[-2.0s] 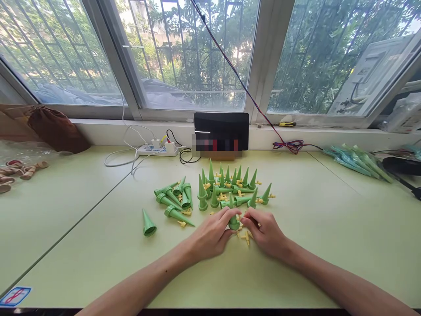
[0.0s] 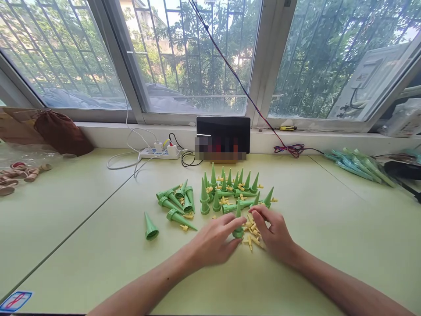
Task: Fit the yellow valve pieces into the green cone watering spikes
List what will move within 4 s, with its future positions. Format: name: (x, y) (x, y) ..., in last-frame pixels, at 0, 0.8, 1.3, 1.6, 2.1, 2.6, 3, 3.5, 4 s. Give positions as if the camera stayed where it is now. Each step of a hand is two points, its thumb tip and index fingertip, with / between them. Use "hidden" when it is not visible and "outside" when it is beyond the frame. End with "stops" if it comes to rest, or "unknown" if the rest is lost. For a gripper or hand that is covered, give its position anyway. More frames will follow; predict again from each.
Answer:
green cone watering spike: (238, 225) (249, 220) (244, 212) (243, 212) (240, 212) stops
small yellow valve piece: (245, 227) hidden hidden hidden (248, 212) stops
left hand: (238, 240)/(246, 223) (238, 232)/(241, 230) (242, 244)/(230, 254) (242, 244)/(231, 255) (242, 246)/(232, 255) (246, 249)/(232, 258) (231, 246)/(222, 247) (161, 213)/(154, 222) (166, 216)/(156, 226)
right hand: (254, 212)/(250, 217) (255, 216)/(254, 222) (248, 210)/(245, 212) (246, 210)/(245, 214) (246, 213)/(242, 208) (253, 211)/(251, 210) (243, 222)/(254, 235) stops

